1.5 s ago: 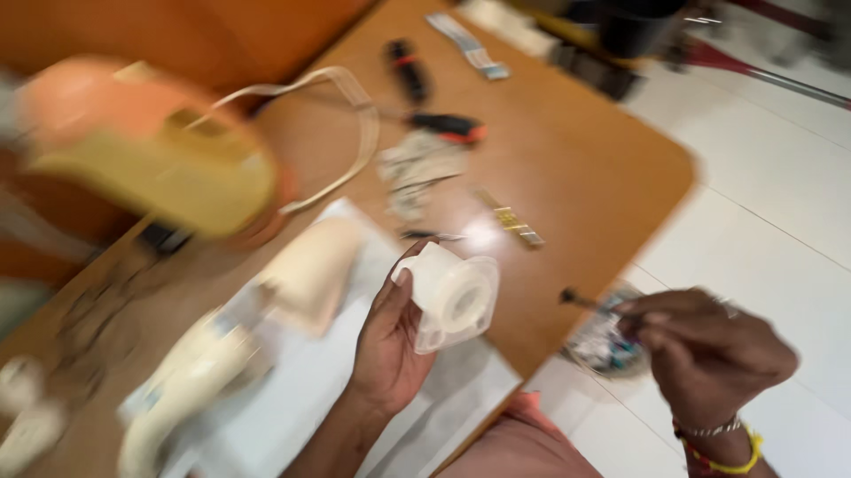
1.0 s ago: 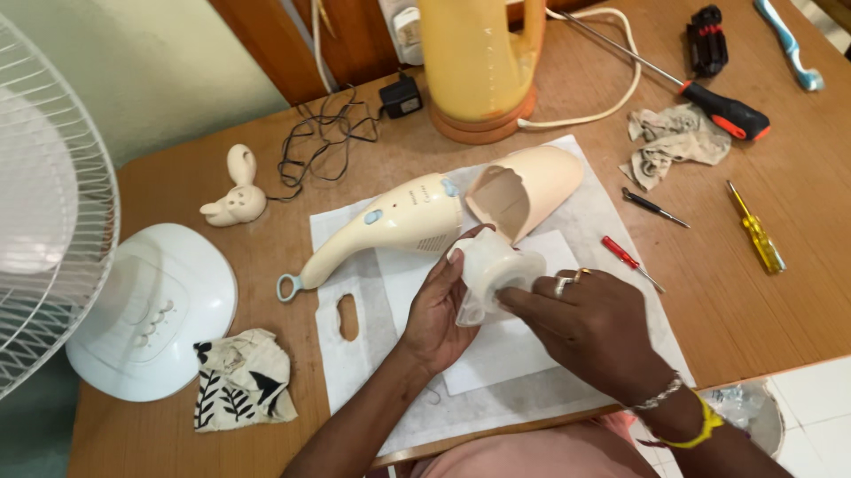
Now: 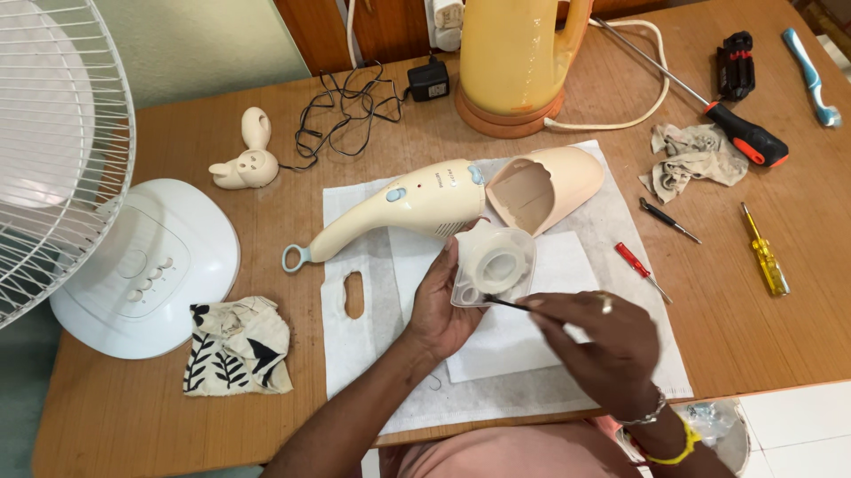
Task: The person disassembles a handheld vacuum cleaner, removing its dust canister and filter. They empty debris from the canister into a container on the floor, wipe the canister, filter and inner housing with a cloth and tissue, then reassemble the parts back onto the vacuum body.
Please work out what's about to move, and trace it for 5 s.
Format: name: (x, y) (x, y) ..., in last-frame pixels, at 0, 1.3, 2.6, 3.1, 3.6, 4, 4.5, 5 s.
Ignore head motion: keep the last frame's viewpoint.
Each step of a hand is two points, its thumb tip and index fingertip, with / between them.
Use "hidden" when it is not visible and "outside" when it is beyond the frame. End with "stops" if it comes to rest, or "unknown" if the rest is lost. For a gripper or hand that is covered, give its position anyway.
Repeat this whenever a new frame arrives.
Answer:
white vacuum filter with clear plastic frame: (493, 264) (494, 271) (540, 296) (538, 291) (547, 295) (539, 294) (525, 293) (523, 293)
left hand: (446, 239)/(484, 223) (453, 250)/(486, 235) (518, 295)/(506, 224) (494, 266)/(504, 252) (496, 274)/(501, 272) (495, 258)/(502, 257) (483, 252)/(479, 258) (487, 254)/(480, 247)
right hand: (544, 310)/(546, 301) (526, 289)/(513, 273) (546, 300)/(545, 284) (540, 301)/(542, 276) (547, 298)/(558, 258) (541, 300)/(550, 268) (535, 300)/(533, 282) (542, 299)/(538, 281)

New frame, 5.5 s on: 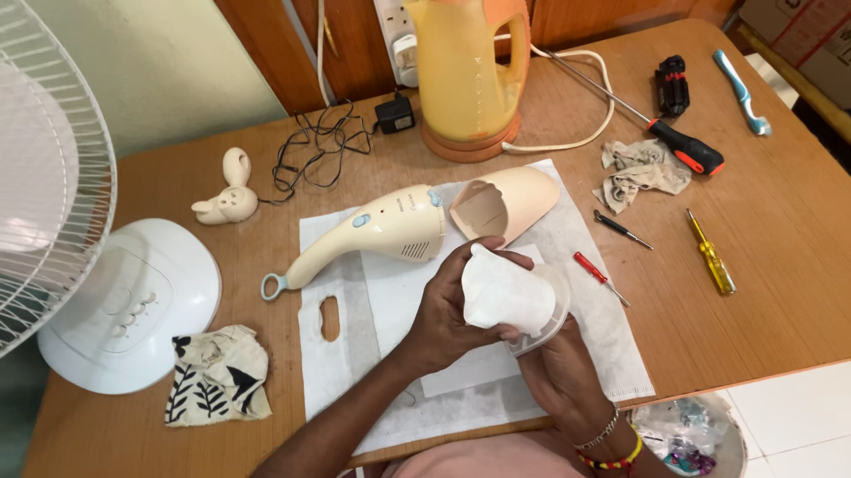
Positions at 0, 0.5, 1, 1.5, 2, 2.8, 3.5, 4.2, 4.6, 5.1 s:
white vacuum filter with clear plastic frame: (516, 296) (503, 271) (581, 314) (682, 399) (760, 438) (804, 427) outside (431, 359) (447, 300) (445, 285)
small black cleaning brush: hidden (603, 300) hidden hidden hidden hidden hidden hidden (516, 271) (516, 271)
crumpled dirty beige rag: (641, 170) (641, 170) (641, 170) (641, 170) (641, 170) (641, 170) (641, 170) (641, 170) (641, 170) (643, 146)
left hand: (517, 333)/(500, 239) (454, 242)/(504, 232) (562, 260)/(598, 285) (657, 306)/(685, 335) (570, 325)/(582, 344) outside/(772, 473) (707, 413)/(748, 304) (456, 375)/(425, 313) (465, 323)/(445, 258) (462, 321)/(436, 248)
right hand: (529, 307)/(520, 287) (629, 302)/(636, 301) (618, 273)/(590, 278) (734, 366)/(702, 362) (800, 437)/(797, 438) (726, 465)/(723, 468) outside (481, 314)/(469, 307) (542, 252)/(540, 229) (662, 142)/(670, 128)

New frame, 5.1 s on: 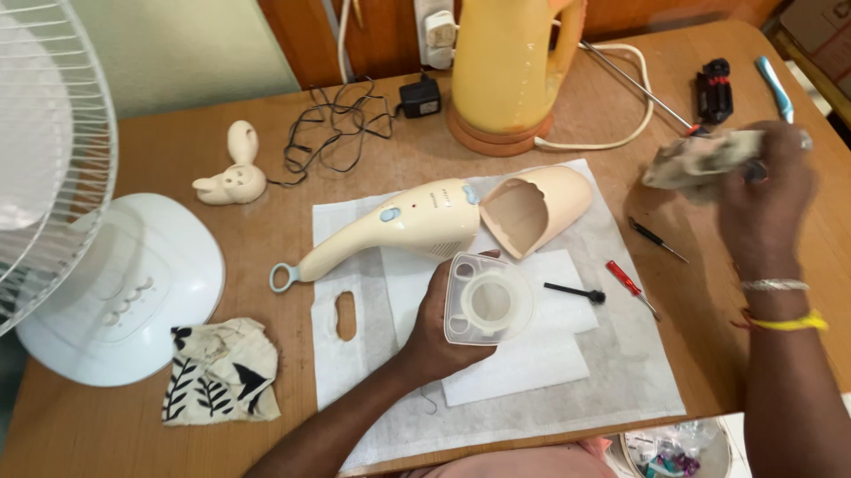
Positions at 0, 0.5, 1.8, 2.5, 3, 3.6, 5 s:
white vacuum filter with clear plastic frame: (487, 300) (484, 293) (475, 307) (449, 288) (440, 285) (407, 288) (454, 301)
crumpled dirty beige rag: (702, 162) (532, 272) (478, 257) (476, 262) (507, 304) (482, 315) (484, 273)
left hand: (502, 339)/(479, 260) (498, 340)/(473, 249) (492, 344)/(463, 246) (479, 329)/(446, 240) (476, 313)/(430, 235) (454, 301)/(396, 232) (482, 320)/(451, 250)
right hand: (726, 161)/(739, 147) (548, 256)/(516, 223) (505, 276)/(484, 261) (487, 282)/(465, 260) (514, 280)/(491, 262) (503, 291)/(473, 287) (492, 296)/(489, 254)

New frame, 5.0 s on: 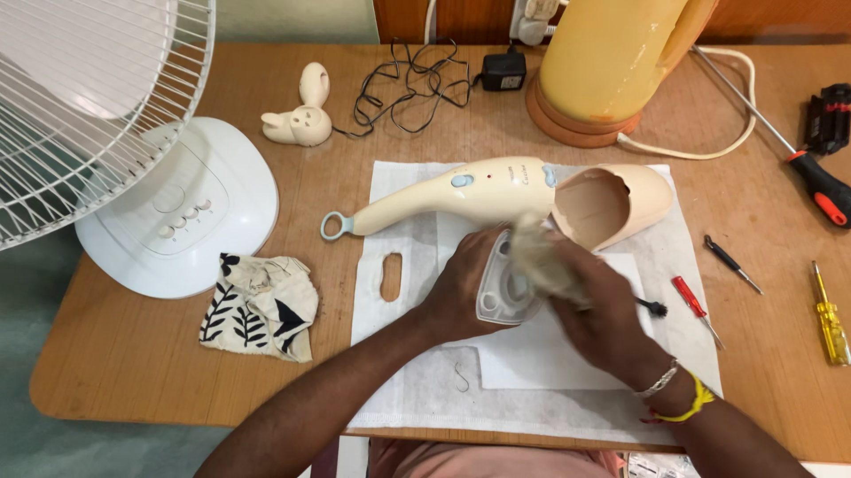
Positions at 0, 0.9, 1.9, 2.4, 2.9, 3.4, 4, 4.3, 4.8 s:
white vacuum filter with clear plastic frame: (505, 284) (490, 252) (504, 289) (504, 288) (505, 284) (490, 260) (485, 254) (485, 253) (502, 274)
crumpled dirty beige rag: (545, 260) (516, 268) (524, 259) (533, 279) (524, 278) (542, 285) (506, 294) (529, 303) (533, 264)
left hand: (529, 311)/(516, 229) (527, 297)/(512, 225) (522, 326)/(515, 236) (525, 329)/(520, 234) (531, 330)/(534, 246) (521, 298)/(501, 217) (523, 294)/(494, 214) (525, 294)/(492, 210) (528, 320)/(513, 226)
right hand: (549, 287)/(558, 241) (519, 321)/(487, 300) (543, 295)/(532, 256) (546, 305)/(529, 272) (534, 321)/(509, 292) (548, 291)/(544, 240) (522, 320)/(503, 286) (549, 311)/(530, 276) (541, 282)/(536, 230)

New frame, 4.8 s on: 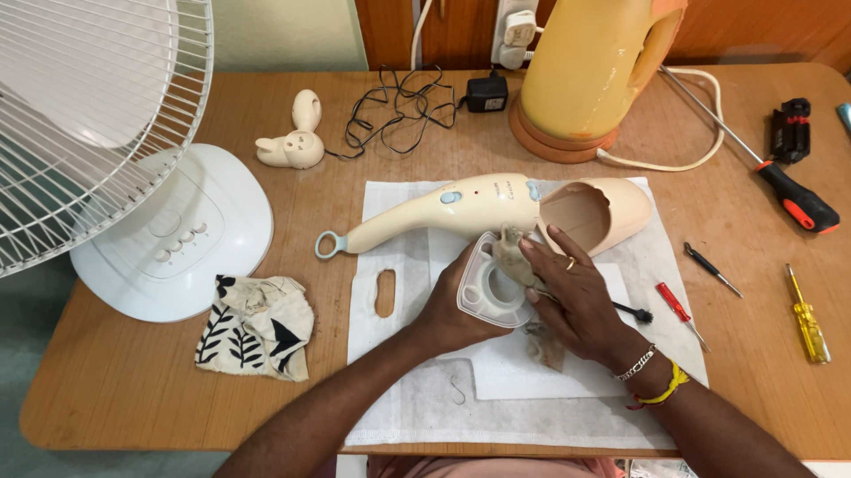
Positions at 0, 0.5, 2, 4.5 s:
white vacuum filter with clear plastic frame: (495, 284) (503, 308) (492, 306) (515, 286)
crumpled dirty beige rag: (524, 274) (522, 282) (503, 268) (565, 306)
left hand: (522, 328)/(503, 238) (516, 350)/(518, 257) (516, 340)/(518, 260) outside
right hand: (533, 291)/(526, 240) (540, 304)/(528, 268) (528, 313)/(509, 281) (550, 266)/(551, 242)

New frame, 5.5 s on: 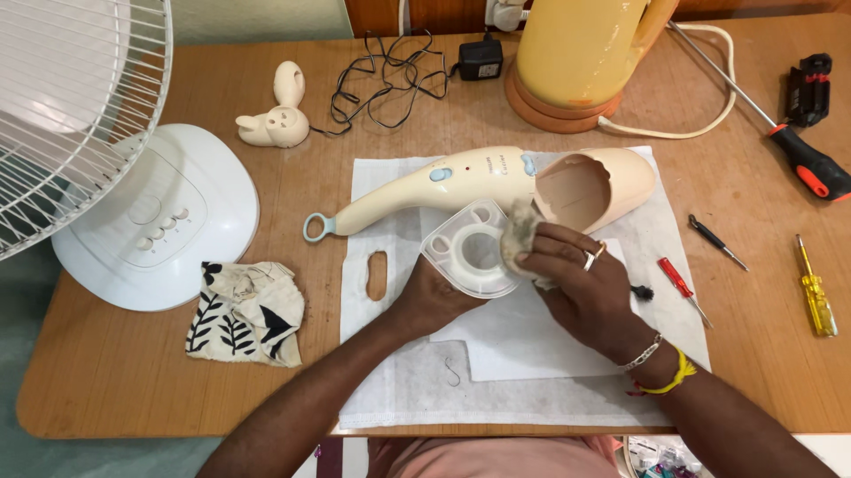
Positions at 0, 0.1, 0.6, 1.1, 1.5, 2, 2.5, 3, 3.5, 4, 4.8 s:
white vacuum filter with clear plastic frame: (472, 250) (472, 247) (480, 242) (475, 249) (475, 252) (506, 291) (499, 274) (508, 252) (492, 249) (487, 261) (498, 254)
crumpled dirty beige rag: (523, 239) (516, 256) (481, 280) (510, 296) (514, 304) (530, 249) (559, 273) (558, 288) (547, 262) (518, 271) (542, 285)
left hand: (497, 294)/(488, 231) (494, 291)/(483, 226) (501, 285)/(492, 219) (499, 289)/(475, 212) (502, 290)/(476, 214) (516, 332)/(514, 252) (513, 309)/(506, 235) (517, 314)/(477, 213) (510, 290)/(471, 196) (505, 300)/(470, 203) (479, 264)/(486, 206)
right hand: (539, 273)/(538, 254) (525, 284)/(514, 275) (498, 309)/(477, 301) (514, 310)/(500, 286) (515, 299)/(500, 280) (535, 265)/(516, 251) (545, 242)/(535, 225) (534, 247)/(540, 244) (544, 253)/(532, 218) (523, 275)/(502, 229) (570, 257)/(563, 234)

